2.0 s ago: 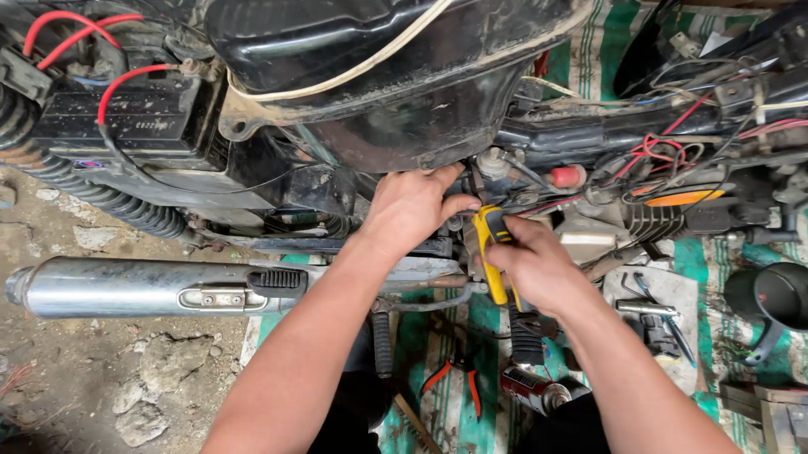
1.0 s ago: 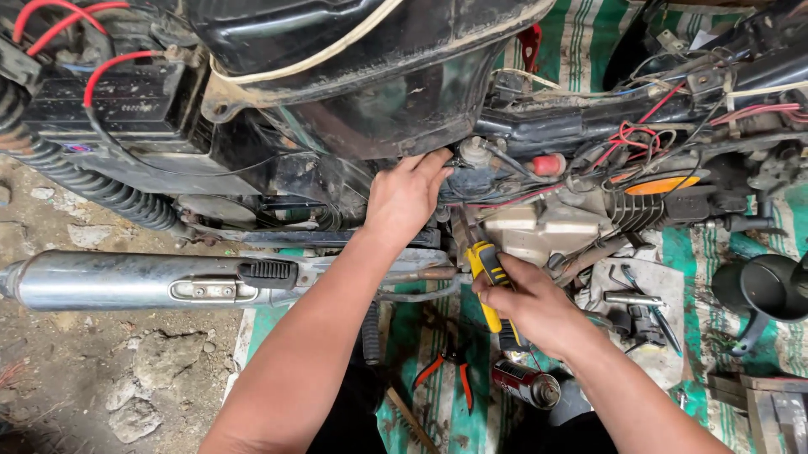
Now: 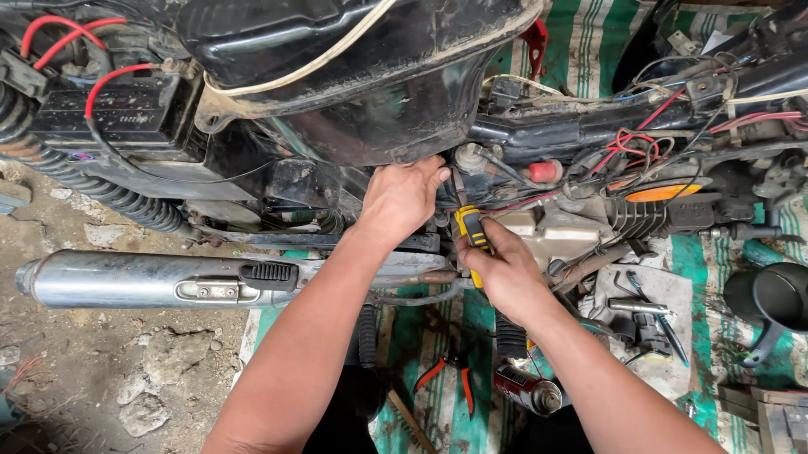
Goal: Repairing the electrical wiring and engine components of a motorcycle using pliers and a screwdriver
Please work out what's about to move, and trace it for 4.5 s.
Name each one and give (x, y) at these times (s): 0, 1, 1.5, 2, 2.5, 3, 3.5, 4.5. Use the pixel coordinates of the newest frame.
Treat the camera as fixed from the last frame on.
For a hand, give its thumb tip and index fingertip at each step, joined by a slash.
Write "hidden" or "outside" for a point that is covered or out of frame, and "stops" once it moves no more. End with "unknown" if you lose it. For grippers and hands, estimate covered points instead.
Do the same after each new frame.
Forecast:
left hand: (444, 171)/(445, 167) (447, 201)/(438, 171) (449, 197)/(435, 174) (440, 190)/(439, 160) (444, 199)/(436, 163) (443, 196)/(438, 161) (443, 195)/(439, 162) (457, 195)/(437, 169)
right hand: (460, 251)/(455, 244) (473, 256)/(469, 243) (489, 250)/(482, 242) (465, 268)/(456, 256) (455, 260)/(449, 245) (453, 252)/(452, 233) (451, 254)/(466, 217) (488, 265)/(476, 245)

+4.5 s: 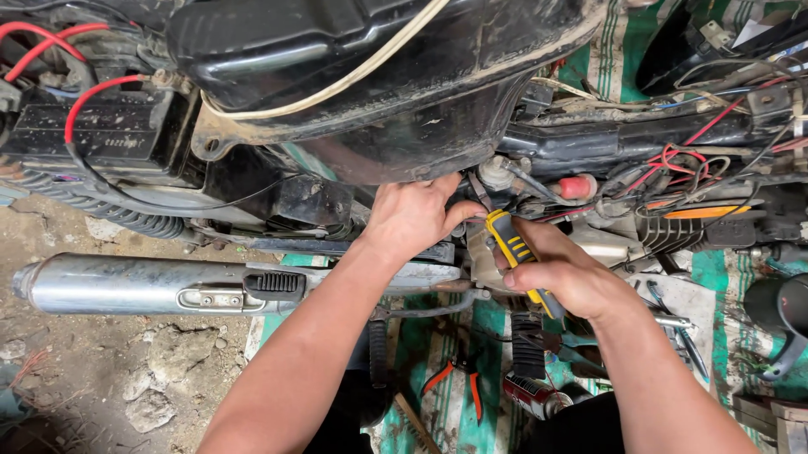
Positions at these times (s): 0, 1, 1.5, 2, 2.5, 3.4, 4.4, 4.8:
yellow and black long-nose pliers: (504, 232) (493, 250) (490, 245) (501, 243) (494, 262) (459, 416) (452, 438) (452, 438)
orange-handled wire stripper: (460, 372) (460, 372) (460, 372) (460, 372) (460, 372) (460, 372) (449, 377) (449, 421)
left hand: (482, 208)/(460, 178) (460, 210)/(458, 173) (464, 206)/(460, 174) (475, 205)/(460, 178) (463, 187)/(467, 163) (441, 203)/(453, 172) (420, 238)/(421, 223) (431, 239)/(429, 226)
right hand: (515, 291)/(501, 265) (490, 298)/(476, 259) (487, 291)/(475, 254) (517, 287)/(501, 262) (491, 318)/(481, 291) (462, 449)/(475, 404) (455, 392)/(462, 395) (491, 436)/(483, 402)

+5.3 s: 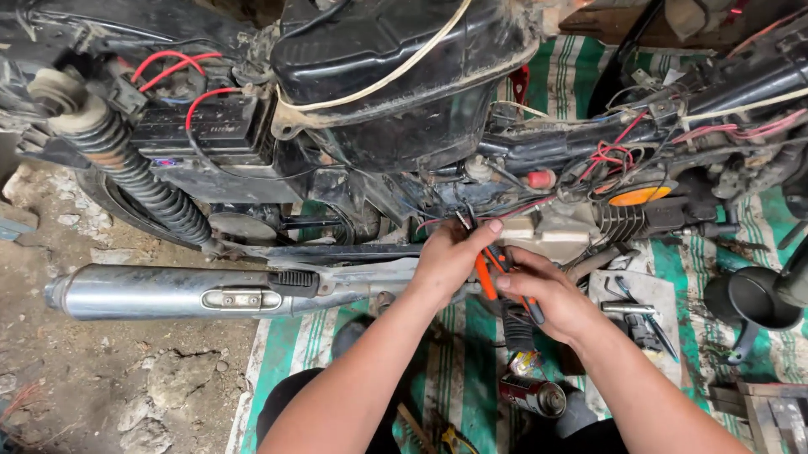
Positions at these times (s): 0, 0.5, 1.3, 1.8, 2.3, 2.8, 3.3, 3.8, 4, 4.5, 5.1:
orange-handled wire stripper: (485, 257) (473, 227) (472, 227) (471, 227) (465, 214) (469, 206) (483, 208) (475, 229) (467, 229) (455, 223) (466, 221)
left hand: (505, 226)/(483, 235) (495, 211)/(469, 221) (493, 216)/(468, 216) (490, 218)/(470, 220) (449, 203)/(446, 180) (435, 189)/(441, 176) (437, 187)/(442, 179) (440, 186)/(443, 175) (440, 186)/(444, 177) stops
right hand: (501, 285)/(492, 259) (500, 292)/(486, 270) (483, 285)/(475, 245) (476, 287)/(472, 253) (484, 284)/(477, 273) (505, 274)/(496, 265) (515, 266)/(501, 254) (485, 292)/(477, 285) (476, 290)/(471, 280) (458, 283)/(457, 280) (494, 283)/(483, 276)

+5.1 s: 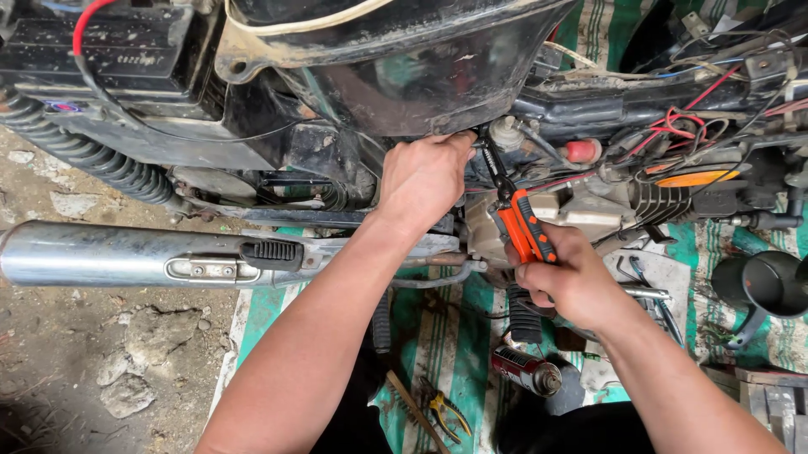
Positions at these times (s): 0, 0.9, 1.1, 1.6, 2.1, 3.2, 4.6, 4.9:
yellow and black long-nose pliers: (442, 407) (442, 407) (442, 407) (442, 407) (442, 407) (442, 407) hidden (427, 402)
orange-handled wire stripper: (516, 211) (521, 268) (528, 286) (469, 404) (474, 416) (475, 427) (461, 342) (461, 342)
left hand: (466, 150)/(474, 140) (462, 149)/(465, 136) (462, 154)/(463, 146) (464, 146)/(464, 128) (441, 153)/(450, 125) (457, 246)/(460, 205) (477, 371)/(476, 315) (477, 374)/(476, 321)
right hand: (524, 274)/(511, 263) (544, 345)/(517, 315) (554, 359)/(532, 337) outside/(494, 380) (526, 438)/(493, 390) outside/(496, 408) (428, 423)/(424, 410) (423, 417)/(425, 402)

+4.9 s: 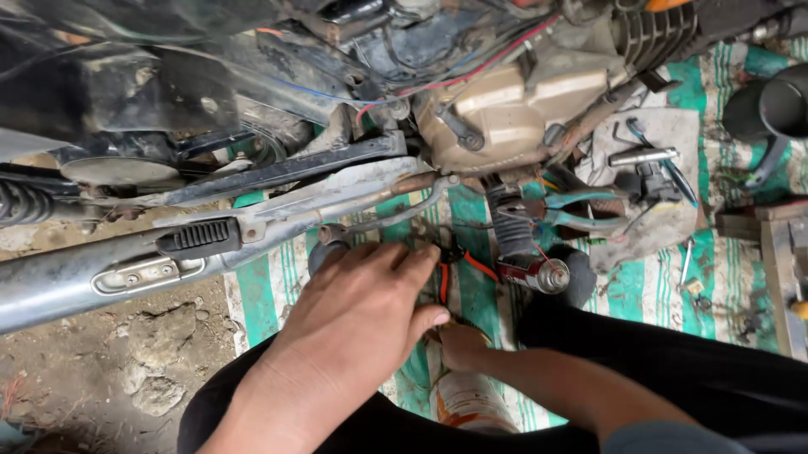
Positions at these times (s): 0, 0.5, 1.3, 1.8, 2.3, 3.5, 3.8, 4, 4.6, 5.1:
yellow and black long-nose pliers: (436, 333) (454, 335) (468, 341) stops
red and black spray can: (533, 272) (533, 272) (533, 272) (533, 272) (533, 272) (526, 282) (511, 271) hidden hidden hidden
left hand: (438, 311)/(425, 251) (456, 320)/(452, 259) (506, 328)/(535, 315) (642, 362)/(698, 259) (545, 168)/(609, 161) (569, 292)/(553, 228) (538, 308)/(528, 241) (527, 305)/(518, 240) (543, 293)/(535, 234) (517, 269)/(500, 213)
right hand: (436, 349)/(434, 333) (458, 327)/(466, 326) (595, 366)/(588, 345) (691, 250)/(587, 228) (705, 402)/(651, 199) (526, 306)/(551, 264) (515, 286)/(512, 253) (505, 252)/(504, 233) (547, 243)/(549, 241) (568, 177)/(578, 180)

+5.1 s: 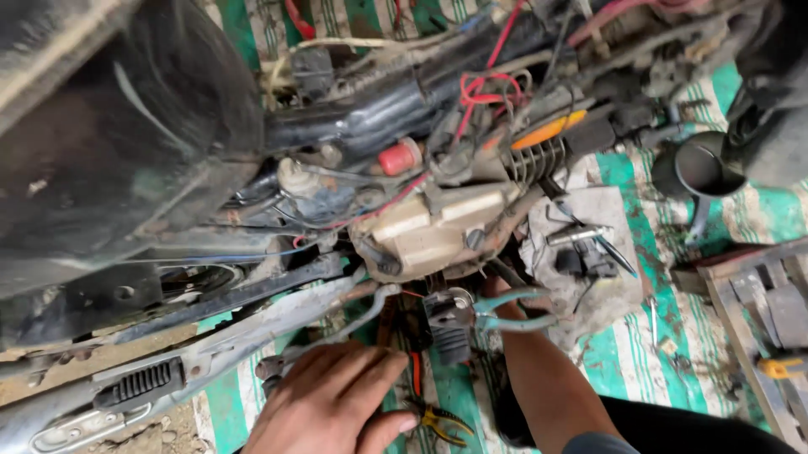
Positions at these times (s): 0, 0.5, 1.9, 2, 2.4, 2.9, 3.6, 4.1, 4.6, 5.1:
yellow-handled screwdriver with bent tip: hidden hidden (377, 313) (369, 321) (372, 340) (379, 279) (315, 254) (309, 248) (304, 243) (308, 225)
left hand: (413, 417)/(399, 356) (412, 421)/(405, 362) (314, 306)/(313, 260) (314, 292)/(328, 281) (316, 320)/(329, 316) (273, 291)/(269, 273) (290, 218)/(287, 183) (295, 222)/(291, 186) (289, 227)/(292, 187) (294, 214)/(300, 195)
right hand: (518, 253)/(530, 254) (514, 247)/(527, 255) (420, 339)/(399, 324) (405, 351)/(388, 344) (392, 363)/(385, 361) (385, 294)/(366, 298) (315, 258)/(298, 268) (289, 258)/(277, 240) (282, 264)/(267, 250) (288, 260)/(268, 258)

